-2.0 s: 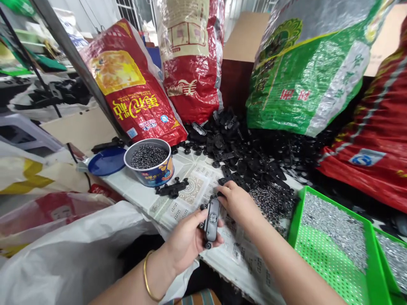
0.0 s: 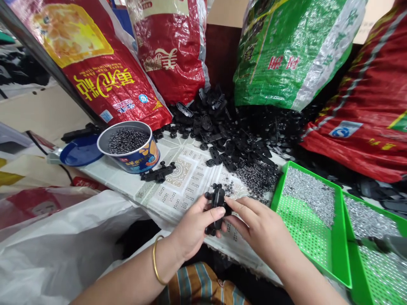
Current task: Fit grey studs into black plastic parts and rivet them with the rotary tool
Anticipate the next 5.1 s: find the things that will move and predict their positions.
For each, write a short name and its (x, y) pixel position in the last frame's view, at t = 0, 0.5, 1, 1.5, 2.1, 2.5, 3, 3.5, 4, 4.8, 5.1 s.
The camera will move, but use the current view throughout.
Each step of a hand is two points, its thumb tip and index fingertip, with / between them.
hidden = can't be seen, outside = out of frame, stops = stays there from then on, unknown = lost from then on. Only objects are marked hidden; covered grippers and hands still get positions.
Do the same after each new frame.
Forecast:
black plastic assembly with folding arms: (217, 208) (217, 213) (226, 212) (250, 227) (302, 262) (303, 263) (301, 260) (316, 264) outside outside (351, 287)
grey rotary tool: (394, 245) (394, 245) (394, 245) (394, 245) outside outside outside outside hidden outside outside
small round black plastic cap: (226, 208) (225, 213) (235, 214) (255, 228) (311, 266) (312, 266) (310, 264) (336, 286) outside outside outside
left hand: (224, 209)/(224, 202) (221, 218)/(224, 211) (229, 206)/(231, 209) (258, 226)/(249, 218) (318, 262)/(299, 256) (319, 261)/(301, 257) (313, 258)/(300, 256) (324, 269)/(310, 258) outside outside (371, 297)/(351, 287)
right hand: (231, 215)/(226, 199) (233, 222)/(226, 206) (231, 219)/(239, 215) outside unknown

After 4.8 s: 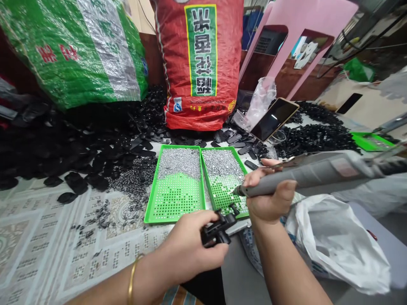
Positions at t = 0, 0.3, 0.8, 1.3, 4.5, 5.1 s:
black plastic assembly with folding arms: (219, 228) (187, 225) (183, 225) (179, 226) (126, 201) (37, 264)
grey rotary tool: (305, 175) (276, 167) (271, 165) (288, 202) (199, 171) (199, 171)
small round black plastic cap: (223, 238) (194, 232) (191, 227) (186, 223) hidden hidden
left hand: (225, 242)/(222, 236) (190, 225)/(194, 222) (185, 221)/(189, 222) (180, 218)/(180, 228) (108, 203)/(119, 200) (31, 256)/(61, 239)
right hand: (294, 182)/(265, 164) (259, 171)/(248, 161) (255, 170)/(244, 160) (327, 225)/(246, 180) (162, 217)/(167, 185) (44, 272)/(53, 256)

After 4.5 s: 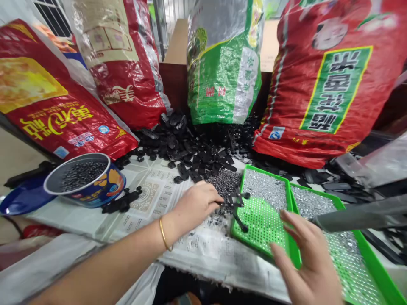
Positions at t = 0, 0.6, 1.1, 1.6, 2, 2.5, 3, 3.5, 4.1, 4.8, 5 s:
black plastic assembly with folding arms: (234, 210) (177, 223) (165, 226) (167, 222) (179, 223) (177, 226) (179, 233) (179, 235) (182, 238) stops
left hand: (221, 204)/(226, 205) (179, 216)/(187, 213) (172, 214)/(174, 220) (171, 214)/(174, 214) (185, 237)/(189, 218) (176, 212)/(176, 214) (180, 218)/(183, 216) (182, 221)/(184, 216) (184, 224)/(185, 219) (185, 224)/(187, 221) (185, 224)/(187, 222)
right hand: (273, 246)/(284, 217) (182, 232)/(182, 223) (202, 192)/(204, 194) (200, 192)/(202, 193) (186, 209)/(185, 208) (184, 225)/(186, 226) (184, 217)/(184, 218) (180, 219)/(184, 220) (186, 222)/(187, 225) stops

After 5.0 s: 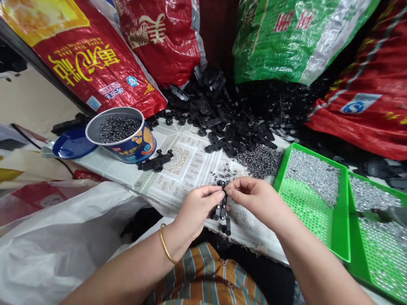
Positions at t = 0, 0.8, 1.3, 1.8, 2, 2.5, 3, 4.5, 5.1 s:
black plastic assembly with folding arms: (222, 206) (223, 207) (224, 210) (223, 210) (222, 209) (224, 211) (227, 213) (213, 185) (216, 186)
left hand: (226, 194)/(225, 191) (227, 194)/(226, 190) (227, 195)/(228, 192) (229, 197)/(227, 190) (228, 196)/(227, 190) (231, 199)/(232, 194) (233, 199)/(231, 195) (217, 189)/(218, 187) (228, 194)/(224, 189)
right hand: (227, 191)/(226, 194) (231, 194)/(228, 192) (231, 195)/(228, 194) (230, 195)/(228, 195) (230, 195)/(228, 194) (233, 195)/(231, 194) (234, 198)/(232, 197) (237, 177)/(238, 179) (229, 197)/(230, 201)

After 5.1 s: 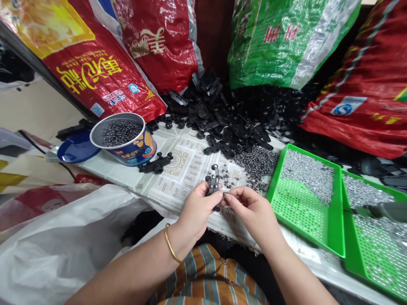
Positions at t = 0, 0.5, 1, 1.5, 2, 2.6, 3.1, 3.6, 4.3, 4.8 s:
right hand: (227, 196)/(228, 200) (224, 194)/(229, 204) (224, 195)/(232, 205) (224, 194)/(230, 203) (226, 197)/(232, 206) (222, 204)/(225, 200) (226, 199)/(225, 198) (227, 193)/(230, 200) (228, 190)/(230, 199) (227, 195)/(228, 202)

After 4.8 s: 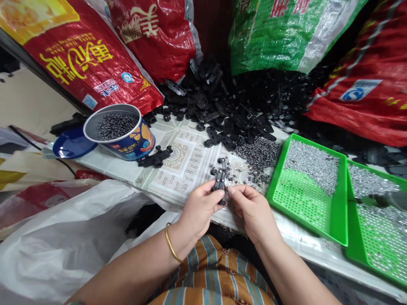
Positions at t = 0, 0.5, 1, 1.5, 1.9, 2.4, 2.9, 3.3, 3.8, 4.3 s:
black plastic assembly with folding arms: (220, 181) (233, 196) (247, 196) (261, 203) (256, 202) (255, 204) (257, 206) (254, 203) (256, 208) (250, 204)
oblong black plastic cover: hidden hidden hidden (221, 123) (223, 164) (233, 189) (229, 193) (228, 188) (224, 187) (230, 197)
left hand: (228, 192)/(228, 185) (235, 200)/(239, 195) (214, 135)/(225, 135) (218, 127)/(219, 126) (228, 159)/(226, 155) (240, 184)/(244, 186) (237, 188)/(235, 182) (233, 187)/(230, 181) (223, 178)/(227, 177) (231, 189)/(235, 188)
right hand: (230, 188)/(230, 195) (241, 183)/(231, 181) (243, 184)/(244, 186) (257, 185)/(246, 186) (252, 185)/(242, 185) (249, 187)/(243, 188) (252, 187)/(245, 187) (248, 189)/(242, 187) (248, 192)/(243, 193) (242, 189)/(238, 192)

